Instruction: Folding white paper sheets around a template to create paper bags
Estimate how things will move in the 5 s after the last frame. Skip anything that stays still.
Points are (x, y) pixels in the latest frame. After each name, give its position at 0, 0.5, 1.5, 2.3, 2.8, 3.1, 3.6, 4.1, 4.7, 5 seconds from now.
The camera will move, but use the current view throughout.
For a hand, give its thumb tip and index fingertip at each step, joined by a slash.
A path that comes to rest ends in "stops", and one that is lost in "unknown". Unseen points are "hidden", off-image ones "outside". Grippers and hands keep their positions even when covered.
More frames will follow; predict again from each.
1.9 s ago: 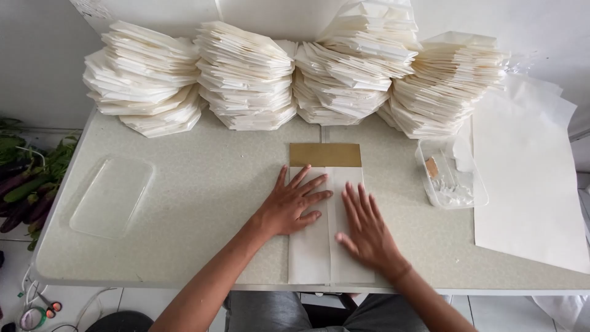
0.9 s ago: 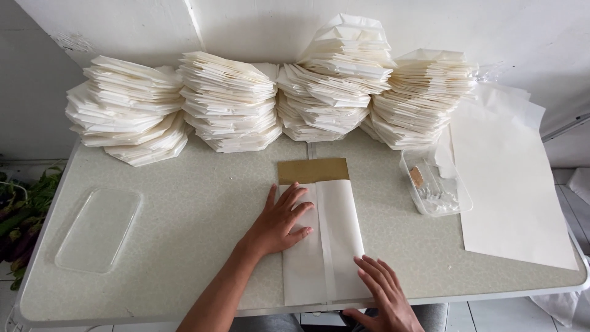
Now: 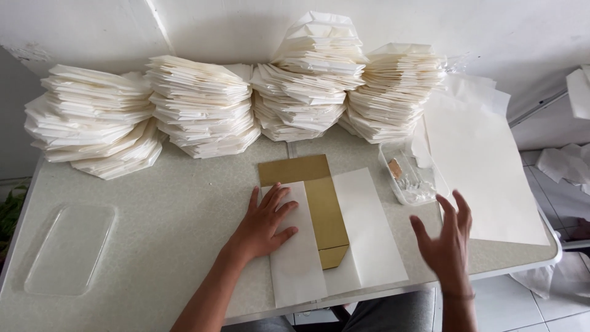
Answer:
left hand: (296, 228)/(296, 207) (296, 229)/(296, 208) (297, 228)/(296, 207) (300, 232)/(290, 192) stops
right hand: (412, 220)/(437, 198) (400, 196)/(424, 189) (399, 195)/(417, 195) (308, 199)/(299, 189) (316, 205)/(303, 202) (315, 196)/(302, 190) (317, 197)/(303, 194) (319, 212)/(308, 218) (322, 205)/(304, 210) (318, 211)/(307, 218)

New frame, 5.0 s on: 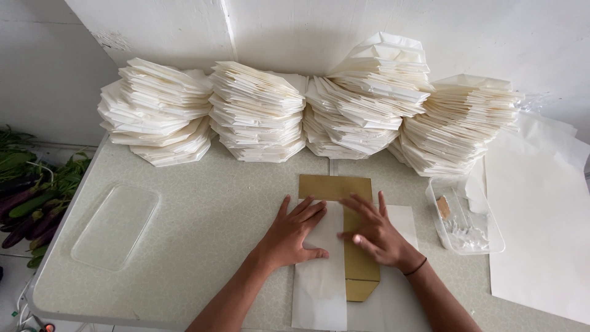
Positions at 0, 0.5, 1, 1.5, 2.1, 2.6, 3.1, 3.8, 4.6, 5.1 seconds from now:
right hand: (352, 239)/(338, 242) (350, 236)/(336, 237) (349, 235)/(339, 233) (352, 257)/(337, 257) (350, 252)/(334, 241) (346, 260)/(335, 250) (351, 248)/(340, 245) (454, 218)/(465, 196) (447, 246)/(458, 246) (526, 254)/(475, 240)

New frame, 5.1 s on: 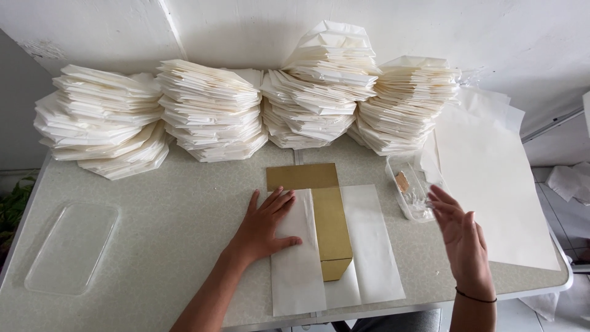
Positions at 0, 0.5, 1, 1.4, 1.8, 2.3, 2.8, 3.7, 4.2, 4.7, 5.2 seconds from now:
left hand: (302, 241)/(294, 196) (297, 226)/(295, 196) stops
right hand: (472, 212)/(431, 207) (327, 257)/(309, 238) (327, 251)/(310, 235) (328, 276)/(311, 268) (326, 247)/(310, 233) (327, 249)/(310, 231) (336, 299)/(318, 283) (330, 283)/(313, 257) (334, 324)/(319, 298) (332, 324)/(320, 303) (326, 310)/(313, 280)

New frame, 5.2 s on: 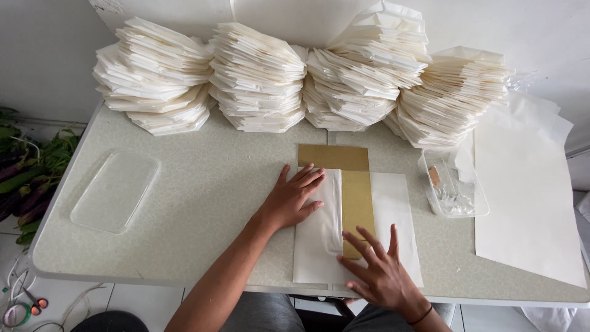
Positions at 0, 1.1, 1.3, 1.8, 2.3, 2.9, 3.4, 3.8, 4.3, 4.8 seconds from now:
white paper sheet: (355, 227) (356, 225) (357, 225) (357, 226) (357, 225) (354, 226) (338, 224) stops
right hand: (345, 285)/(335, 257) (327, 284)/(335, 245) (326, 303)/(337, 265) (329, 283)/(342, 245) (349, 314)/(346, 285) (449, 265)/(433, 246) (410, 226)/(409, 198) (364, 188)/(370, 160) (343, 199)/(354, 164) (339, 204)/(349, 166)

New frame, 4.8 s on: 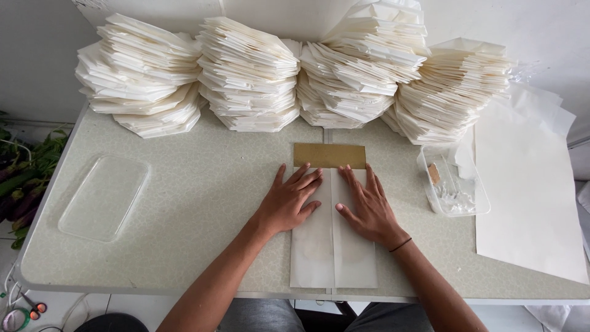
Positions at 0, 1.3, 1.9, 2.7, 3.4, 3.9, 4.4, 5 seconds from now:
left hand: (320, 204)/(323, 180) (319, 203)/(325, 179) (320, 207)/(326, 180) (334, 296)/(333, 253) (319, 249)/(321, 233) (333, 234)/(321, 227) (331, 255)/(316, 215) (318, 226)/(315, 218)
right hand: (336, 205)/(345, 166) (317, 305)/(327, 245) (360, 301)/(383, 261) (362, 273)/(368, 232) (359, 254)/(371, 212) (343, 277)/(352, 256) (349, 263)/(344, 234) (365, 235)/(399, 207)

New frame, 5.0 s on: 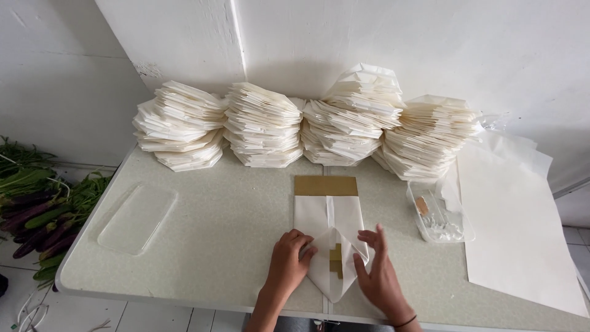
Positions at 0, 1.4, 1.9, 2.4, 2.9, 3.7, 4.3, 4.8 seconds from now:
left hand: (315, 247)/(313, 240) (331, 227)/(334, 227) (310, 246)/(311, 232) (321, 237)/(319, 241) (331, 233)/(330, 225) (334, 225)/(335, 213) stops
right hand: (356, 255)/(380, 225) (347, 237)/(348, 212) stops

